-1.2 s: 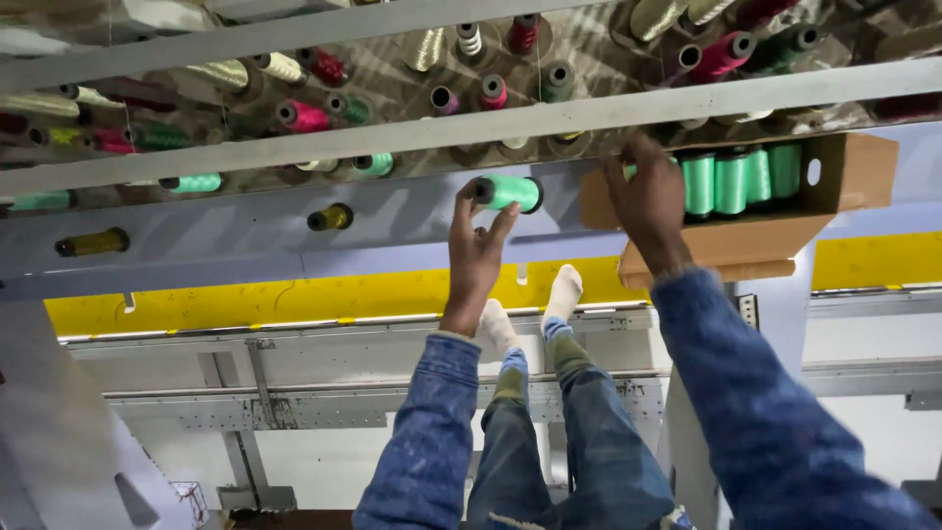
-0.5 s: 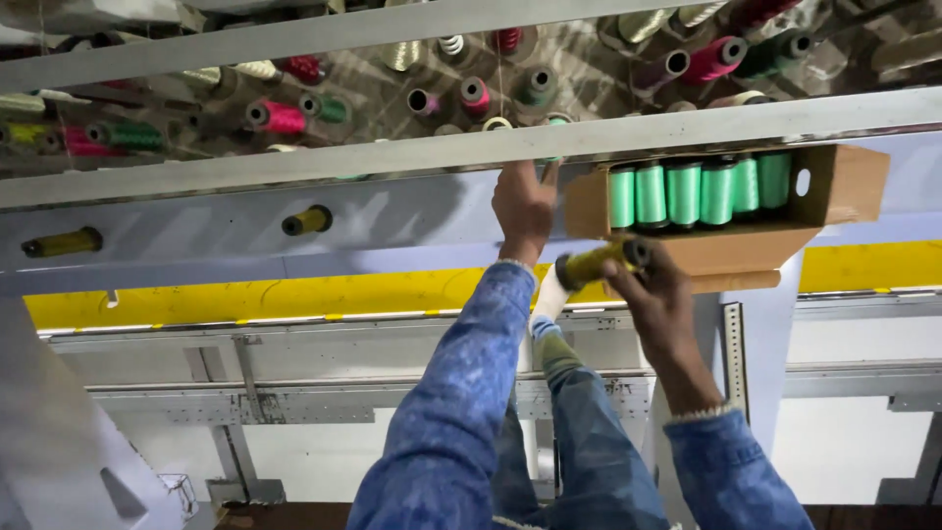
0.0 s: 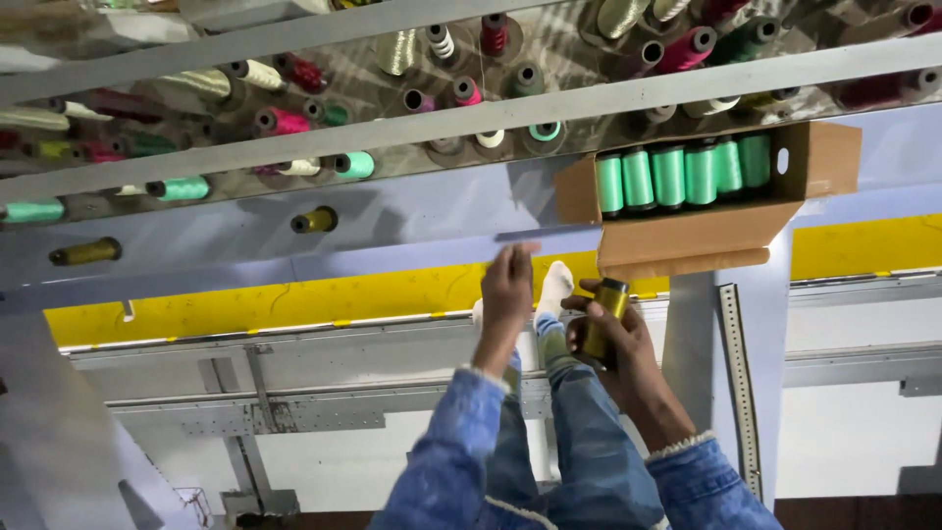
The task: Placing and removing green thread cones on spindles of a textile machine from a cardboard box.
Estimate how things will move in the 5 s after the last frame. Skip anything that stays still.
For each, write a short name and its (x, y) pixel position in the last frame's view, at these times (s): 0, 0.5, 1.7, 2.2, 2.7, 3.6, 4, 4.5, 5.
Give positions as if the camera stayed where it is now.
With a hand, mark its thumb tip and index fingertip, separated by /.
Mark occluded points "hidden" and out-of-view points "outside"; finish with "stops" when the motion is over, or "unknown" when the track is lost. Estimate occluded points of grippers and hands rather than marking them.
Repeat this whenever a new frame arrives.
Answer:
gold thread cone: (603, 319) (599, 370) (528, 255) (657, 321) (699, 351) (596, 386) (600, 381) (575, 324) (565, 325)
left hand: (524, 248)/(532, 247) (551, 323)/(570, 333) (519, 270)/(536, 272) (500, 282)/(518, 266) (453, 296)/(472, 291) (580, 239)/(579, 227) (556, 216)/(548, 210) (531, 288)/(552, 296) (551, 286)/(523, 298)
right hand: (600, 304)/(586, 285) (601, 359)/(583, 338) (603, 234)/(613, 225) (692, 324)/(690, 285) (669, 364)/(690, 329) (576, 407)/(588, 372) (578, 398)/(593, 369) (551, 348)/(557, 328) (551, 354)/(549, 330)

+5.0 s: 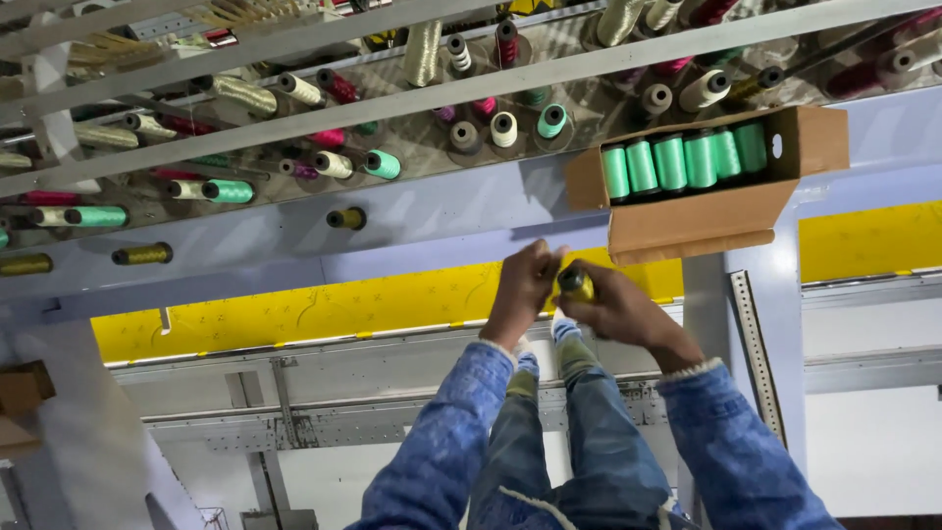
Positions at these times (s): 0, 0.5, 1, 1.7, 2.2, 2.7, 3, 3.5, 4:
gold thread cone: (575, 284) (545, 286) (460, 208) (471, 195) stops
cardboard box of green cones: (702, 183) (702, 183) (702, 183) (714, 180) (787, 177) outside stops
green thread cone: (699, 162) (699, 162) (699, 162) (721, 155) (797, 154) outside outside outside (823, 166)
left hand: (561, 251)/(536, 266) (518, 300)/(518, 285) (465, 216)/(445, 197) (616, 179)/(595, 172) (689, 175)/(674, 166) (841, 142)/(819, 135) (833, 143)/(812, 138) (795, 169)/(783, 160) (844, 189)/(810, 160)
right hand: (563, 306)/(561, 289) (543, 310)/(537, 267) (551, 296)/(560, 260) (800, 154)/(822, 137) (889, 158)/(884, 154) outside (915, 139)/outside outside (854, 186)/(839, 164)

